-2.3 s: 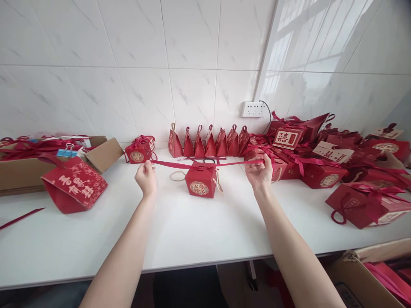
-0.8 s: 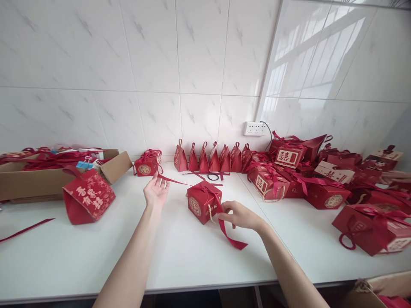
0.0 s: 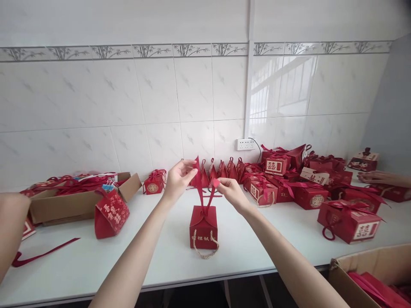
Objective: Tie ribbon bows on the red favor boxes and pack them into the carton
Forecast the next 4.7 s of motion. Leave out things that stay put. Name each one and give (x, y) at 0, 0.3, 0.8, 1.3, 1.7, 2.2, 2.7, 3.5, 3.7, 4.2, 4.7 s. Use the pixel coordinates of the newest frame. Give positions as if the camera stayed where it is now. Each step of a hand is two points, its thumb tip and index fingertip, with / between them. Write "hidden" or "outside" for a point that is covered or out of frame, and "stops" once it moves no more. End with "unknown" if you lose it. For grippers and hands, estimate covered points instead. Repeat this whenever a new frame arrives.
red favor box with gold emblem and ribbon: (204, 228) (211, 235) (211, 232) (213, 234) (214, 240) (217, 246) (220, 245) (221, 255) stops
left hand: (198, 170)/(195, 163) (206, 168)/(202, 158) (180, 174)/(176, 167) (207, 225)/(198, 225) (205, 225)/(196, 234) (200, 234)/(192, 250) (204, 238)/(197, 252) (206, 234)/(204, 239) (214, 229)/(212, 237) (218, 218)/(213, 219) (217, 235)/(216, 234)
right hand: (210, 181)/(212, 192) (209, 174)/(215, 185) (278, 231)/(251, 242) (225, 226)/(226, 223) (224, 226)/(231, 223) (229, 229)/(240, 242) (224, 228)/(225, 235) (217, 227)/(215, 225) (217, 228)/(214, 228) (217, 229)/(215, 232) (219, 229)/(217, 231)

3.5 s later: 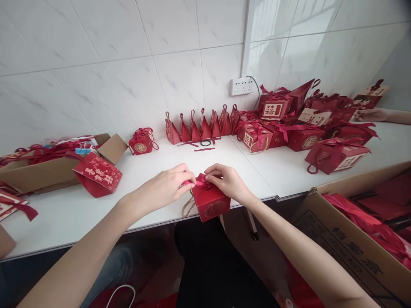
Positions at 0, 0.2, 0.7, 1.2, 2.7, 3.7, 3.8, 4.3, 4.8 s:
red favor box with gold emblem and ribbon: (211, 198) (211, 198) (210, 199) (211, 200) (213, 199) (213, 201) (213, 200) (211, 192) (202, 160)
left hand: (195, 184)/(194, 188) (202, 179)/(202, 186) (207, 168)/(203, 170) (207, 183)/(206, 182) (205, 179)/(208, 186) (203, 189)/(202, 194) (202, 187)/(201, 193) (200, 178)/(200, 183) (192, 147)/(193, 153)
right hand: (207, 177)/(205, 175) (207, 177)/(203, 177) (207, 178)/(205, 181) (208, 178)/(206, 180) (216, 179)/(211, 185) (222, 189)/(224, 189) (223, 188)/(223, 190) (218, 181)/(220, 181) (208, 150)/(207, 146)

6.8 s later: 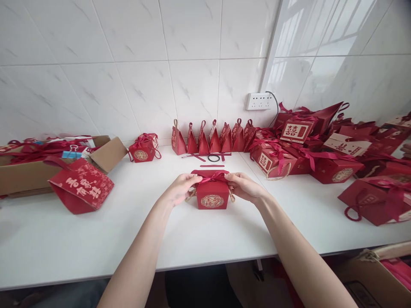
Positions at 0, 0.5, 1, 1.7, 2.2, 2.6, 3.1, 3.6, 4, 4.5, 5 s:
red favor box with gold emblem and ribbon: (212, 190) (210, 190) (216, 195) (208, 201) (213, 203) (212, 207) (209, 221) (213, 221) (217, 231) (216, 239) (222, 233)
left hand: (204, 176)/(200, 184) (204, 178)/(200, 183) (205, 181)/(202, 184) (193, 175)/(188, 181) (190, 198)/(193, 188) (192, 194)/(187, 190) (194, 208)/(187, 202) (197, 219)/(189, 229) (209, 288)/(204, 292) (193, 212)/(186, 225) (207, 232)/(199, 242)
right hand: (223, 176)/(231, 184) (224, 176)/(228, 184) (224, 179)/(224, 186) (224, 197)/(227, 211) (231, 211)/(225, 194) (225, 215)/(231, 180) (218, 236)/(229, 189) (218, 243)/(233, 189) (224, 257)/(241, 204) (226, 262)/(240, 208) (262, 240)/(252, 218)

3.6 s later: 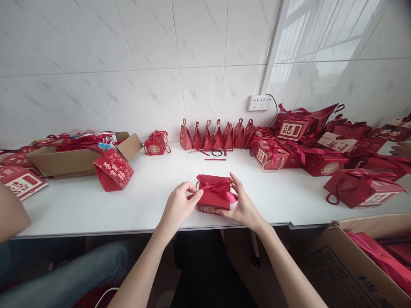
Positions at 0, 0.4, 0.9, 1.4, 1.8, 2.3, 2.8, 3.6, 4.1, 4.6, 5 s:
red favor box with gold emblem and ribbon: (214, 193) (216, 199) (216, 203) (220, 198) (220, 206) (222, 215) (221, 217) (222, 217) (222, 217) (223, 216) (230, 217)
left hand: (202, 190)/(196, 198) (209, 233)/(206, 238) (199, 183)/(194, 194) (209, 198)/(203, 206) (206, 199)/(206, 211) (206, 203)/(207, 205) (205, 203)/(203, 206) (207, 207)/(203, 211) (202, 213)/(200, 218) (205, 216)/(220, 213) (213, 218)/(224, 209)
right hand: (217, 210)/(230, 172) (221, 218)/(234, 180) (222, 221)/(233, 182) (246, 200)/(242, 189) (234, 197)/(234, 203) (238, 204)/(236, 212) (236, 206)/(234, 212) (240, 211)/(239, 217) (242, 210)/(239, 219) (244, 208)/(240, 215) (231, 250)/(232, 253)

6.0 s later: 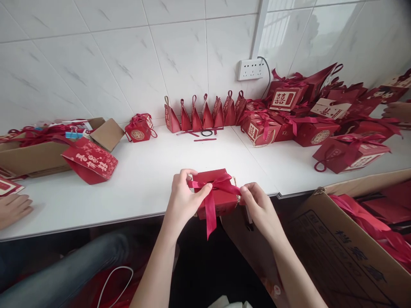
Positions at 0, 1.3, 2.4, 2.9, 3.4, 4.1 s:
right hand: (241, 188)/(242, 201) (230, 186)/(242, 201) (234, 184)/(239, 197) stops

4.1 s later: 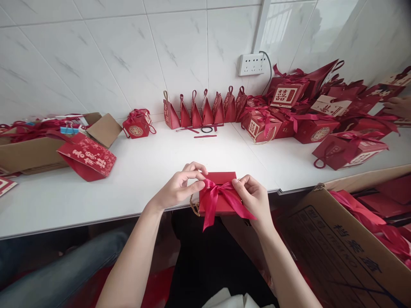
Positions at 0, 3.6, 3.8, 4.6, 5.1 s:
red favor box with gold emblem and ribbon: (218, 192) outside outside hidden hidden
left hand: (206, 182)/(205, 191) (335, 219)/(342, 203) (336, 219)/(343, 202) (319, 230)/(333, 202) (197, 170)/(205, 161)
right hand: (234, 178)/(240, 191) (386, 197)/(387, 193) (402, 196)/(385, 195) (397, 155)/(387, 146) (246, 159)/(245, 157)

